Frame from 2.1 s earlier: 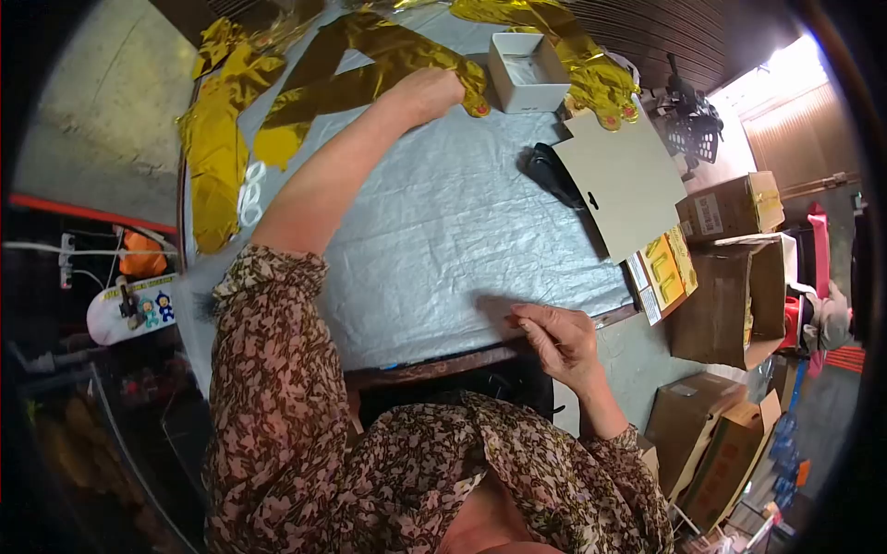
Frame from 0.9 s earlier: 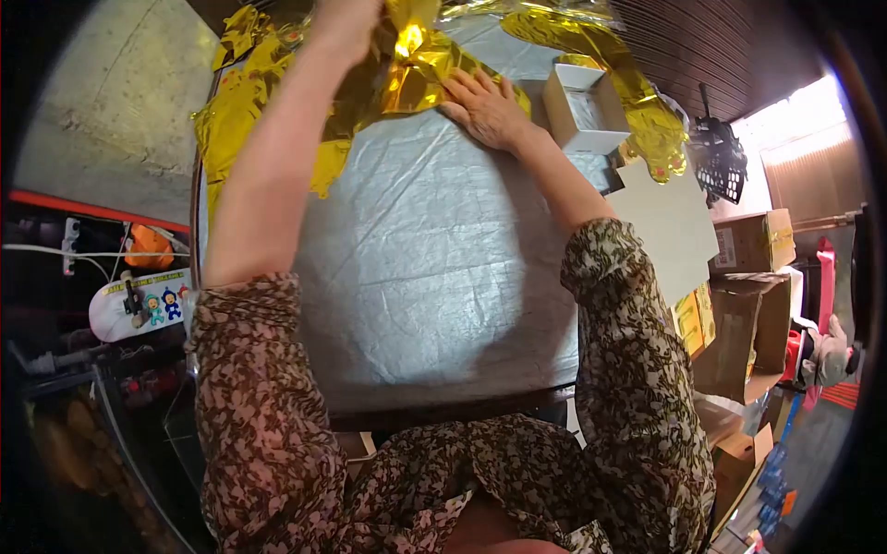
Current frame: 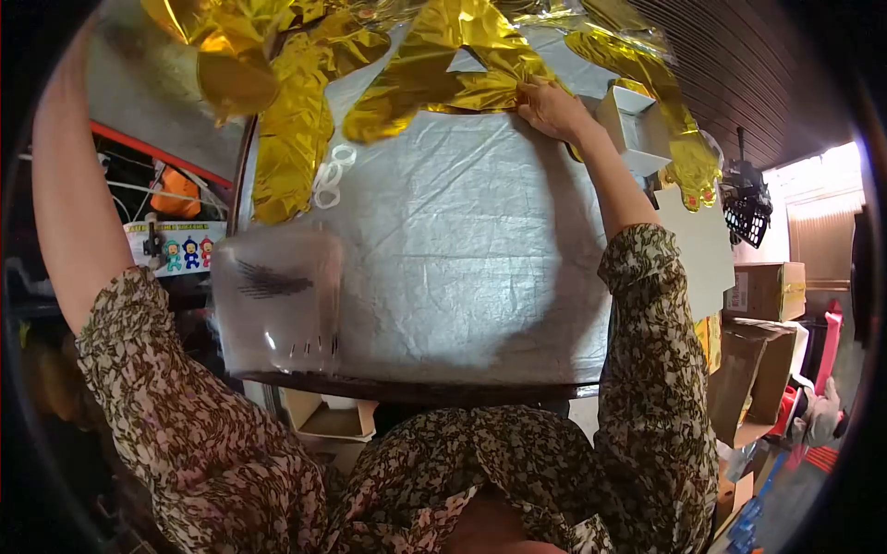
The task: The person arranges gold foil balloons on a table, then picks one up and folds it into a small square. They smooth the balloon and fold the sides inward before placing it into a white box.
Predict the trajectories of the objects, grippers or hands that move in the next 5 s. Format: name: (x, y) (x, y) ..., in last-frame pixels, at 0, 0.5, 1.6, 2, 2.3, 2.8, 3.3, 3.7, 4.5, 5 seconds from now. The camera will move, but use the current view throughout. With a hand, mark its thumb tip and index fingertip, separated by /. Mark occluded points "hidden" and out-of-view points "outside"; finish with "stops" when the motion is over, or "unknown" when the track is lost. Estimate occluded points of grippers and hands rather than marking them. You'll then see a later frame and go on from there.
gold foil letter A balloon: (224, 42) (437, 130) (488, 183) (485, 228) stops
gold foil letter R balloon: (294, 118) (294, 118) (294, 118) (294, 118) (294, 118) (284, 128) (275, 122) (273, 126) (273, 133) (270, 118)
right hand: (519, 107)/(519, 89) (621, 166)/(553, 180) (575, 245)/(597, 208) (528, 293)/(532, 245) (479, 291)/(467, 235) (318, 215)/(290, 180) (269, 196)/(271, 187) (265, 180)/(284, 175) (264, 158)/(246, 143) (251, 182)/(256, 166)

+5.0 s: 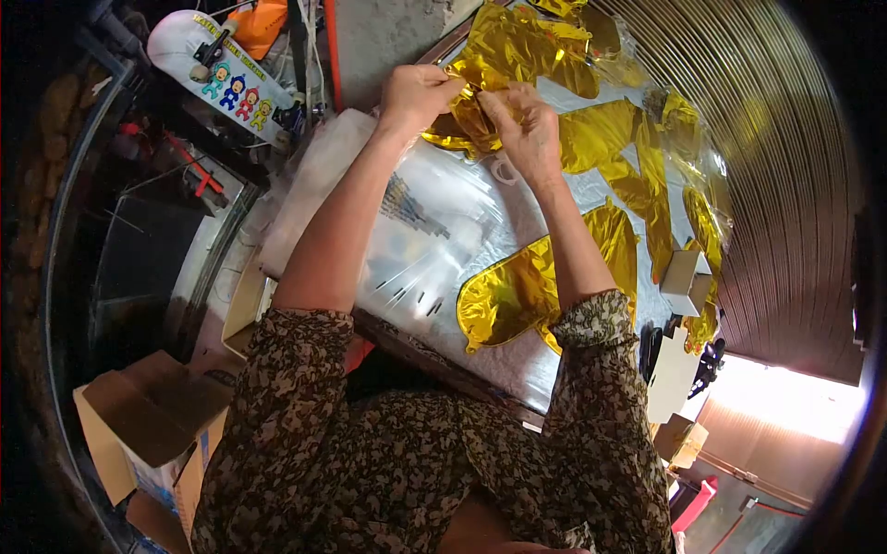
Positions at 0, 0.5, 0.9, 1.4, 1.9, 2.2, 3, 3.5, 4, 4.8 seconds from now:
gold foil letter R balloon: (502, 62) (511, 66) (511, 76) (640, 158) (766, 313) (654, 315) (580, 266) (560, 255) (576, 252) (594, 251)
left hand: (463, 78)/(457, 84) (489, 107)/(482, 100) (464, 90)/(458, 89) unknown
right hand: (480, 105)/(487, 95) (516, 82)/(513, 94) (547, 29)/(541, 35) unknown

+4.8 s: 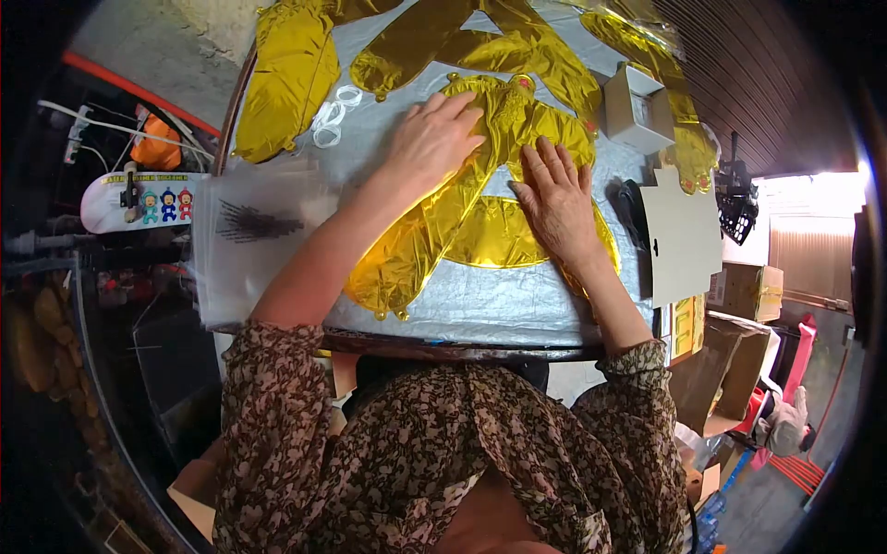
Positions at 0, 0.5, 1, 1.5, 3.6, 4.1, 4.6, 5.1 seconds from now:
gold foil letter R balloon: (492, 145) (507, 139) (531, 176) stops
gold foil letter balloon: (669, 83) (669, 83) (669, 83) (673, 110) hidden (499, 168) (500, 197) (570, 193)
left hand: (475, 140)/(469, 112) (477, 133)/(474, 105) (565, 119)/(571, 100) (686, 194)/(682, 184) unknown
right hand: (517, 186)/(530, 146) (522, 187)/(536, 146) (730, 203)/(730, 199) (712, 181)/(709, 174) unknown

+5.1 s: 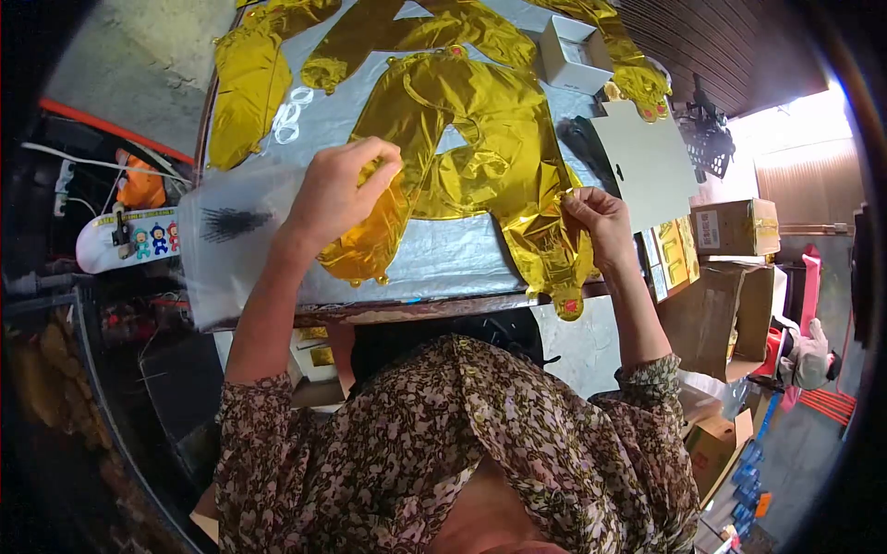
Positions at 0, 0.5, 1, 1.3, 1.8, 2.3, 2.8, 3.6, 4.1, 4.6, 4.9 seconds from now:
gold foil letter balloon: (506, 145) (510, 139) (503, 146) (505, 143) (496, 140) (505, 148) (500, 142) (486, 127) (488, 126) (501, 129) (505, 146)
left hand: (404, 160)/(399, 152) (438, 110)/(442, 100) (431, 113)/(435, 100) (431, 110)/(436, 98) (442, 102)/(445, 90) (475, 115)/(475, 99) (457, 106)/(455, 86) (394, 109)/(382, 83) (394, 108)/(385, 88) (464, 100)/(468, 91) (465, 100)/(470, 91)
right hand: (570, 192)/(569, 199) (567, 192)/(571, 201) (563, 200)/(567, 206) (573, 190)/(583, 172) (519, 181)/(511, 143) (553, 185)/(563, 142) (555, 206)/(543, 163) (493, 194)/(487, 153) (493, 193)/(487, 151) (496, 192)/(491, 150) (556, 187)/(573, 149)

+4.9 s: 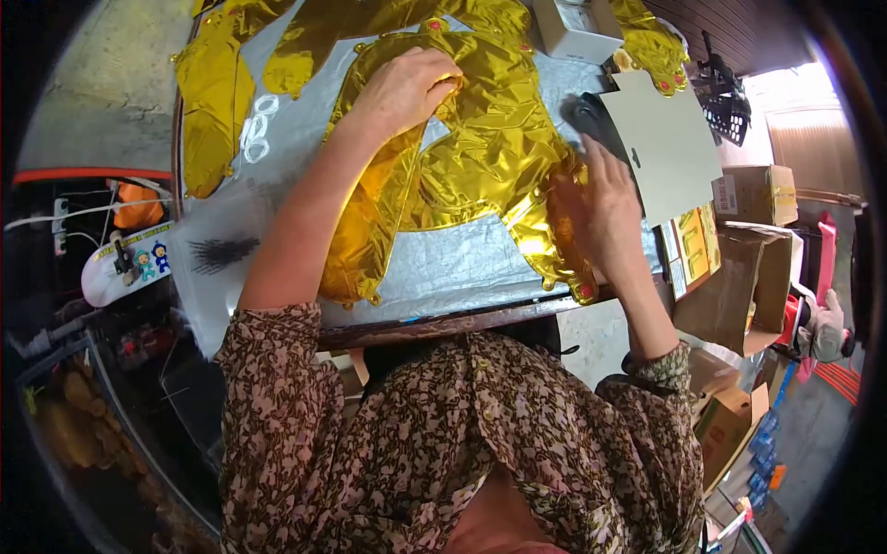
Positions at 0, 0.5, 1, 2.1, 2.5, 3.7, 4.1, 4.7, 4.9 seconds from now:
gold foil letter balloon: (502, 136) (507, 134) (514, 137) (531, 154) (533, 152) (519, 145) (523, 144) stops
left hand: (451, 84)/(455, 71) (452, 81)/(457, 69) (455, 81)/(457, 68) (460, 78)/(471, 60) (458, 78)/(478, 58) (468, 93)/(486, 54) (471, 97)/(490, 44) (468, 99)/(488, 39) (464, 96)/(487, 36)
right hand: (564, 183)/(583, 138) (567, 186)/(593, 175) (577, 184)/(596, 174) (576, 188)/(572, 159) (548, 193)/(544, 147) (544, 193)/(534, 141) (551, 200)/(542, 141) (551, 198)/(543, 146) (550, 191)/(542, 141)

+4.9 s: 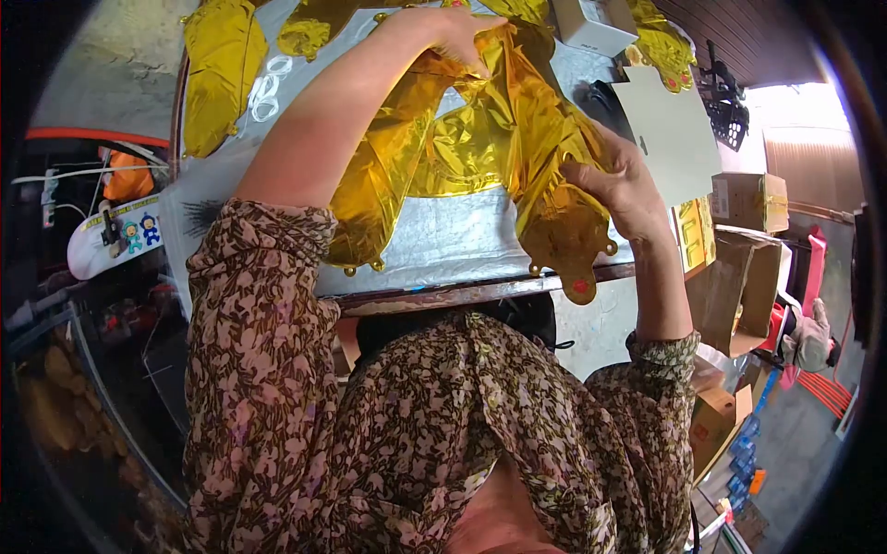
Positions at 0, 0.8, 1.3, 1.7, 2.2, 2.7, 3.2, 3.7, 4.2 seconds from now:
gold foil letter A balloon: (446, 159) (408, 163) (405, 169) (400, 168) (402, 169) (405, 169) (404, 162) (410, 174) (414, 179)
gold foil letter R balloon: (413, 118) (411, 121) (414, 121) (412, 121) (408, 120) (415, 104) (401, 100) (402, 94) (405, 83)
gold foil letter balloon: (538, 127) (477, 109) (478, 150) (467, 149) (467, 149) (465, 149) (459, 142) (464, 160) (482, 128)
left hand: (474, 76)/(501, 19) (467, 43)/(487, 29) (470, 40)/(479, 34) (481, 45)/(489, 38) (498, 17)/(493, 7) (446, 130)/(420, 120) (438, 159)/(414, 134) (490, 157)/(487, 139) (503, 146)/(470, 149)
right hand: (563, 169)/(555, 122) (456, 145)/(455, 110) (525, 104)/(530, 65) (510, 104)/(517, 63) (514, 95)/(513, 63) (510, 93)/(511, 61) (497, 98)/(510, 55) (508, 98)/(514, 60) (564, 85)/(559, 65)

